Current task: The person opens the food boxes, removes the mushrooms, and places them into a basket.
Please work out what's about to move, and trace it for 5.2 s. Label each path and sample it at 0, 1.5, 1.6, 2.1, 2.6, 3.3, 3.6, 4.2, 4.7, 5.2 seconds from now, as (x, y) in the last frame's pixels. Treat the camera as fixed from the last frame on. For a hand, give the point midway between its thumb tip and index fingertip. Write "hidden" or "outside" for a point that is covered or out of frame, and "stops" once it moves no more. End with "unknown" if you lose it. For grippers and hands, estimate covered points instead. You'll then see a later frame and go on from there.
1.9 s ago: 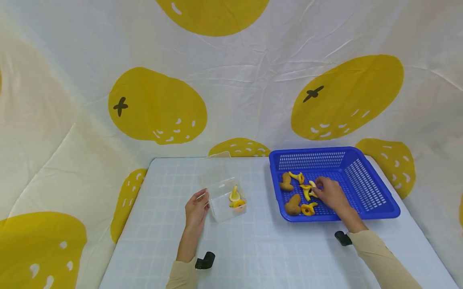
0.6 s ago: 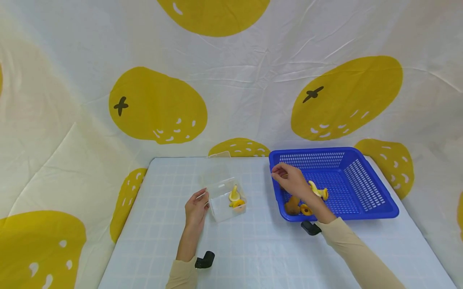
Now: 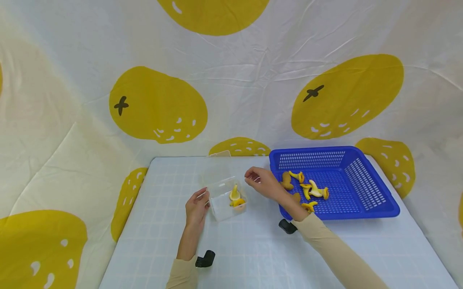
yellow mushroom with orange hollow cap: (238, 202) hidden hidden (229, 200) (235, 197) (254, 186) (264, 183) (287, 181) (297, 185) (297, 188)
right hand: (245, 180) (227, 207) (226, 207) (223, 201) (228, 193) (250, 178) (262, 174) (287, 171) (298, 176) (296, 180)

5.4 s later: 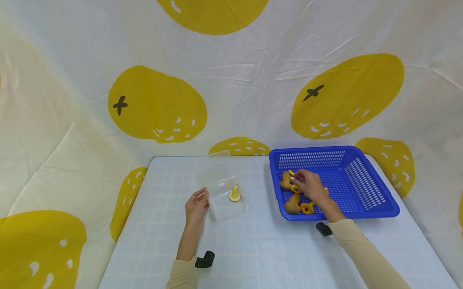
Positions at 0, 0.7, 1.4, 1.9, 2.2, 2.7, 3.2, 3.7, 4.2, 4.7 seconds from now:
pale yellow trumpet mushroom: (234, 193) (234, 193) (234, 193) (234, 193) (234, 193) (232, 194) (229, 194) (227, 194) (233, 189) (249, 183)
right hand: (294, 179) (277, 174) (250, 175) (233, 182) (225, 191) (226, 199) (229, 197) (226, 195) (230, 188) (248, 182)

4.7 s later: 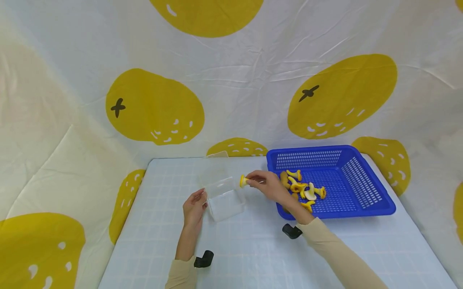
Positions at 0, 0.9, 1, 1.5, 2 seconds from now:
pale yellow trumpet mushroom: (245, 181) (287, 176) (291, 178) (306, 189) (311, 198)
right hand: (246, 182) (290, 179) (294, 180) (310, 189) (314, 200)

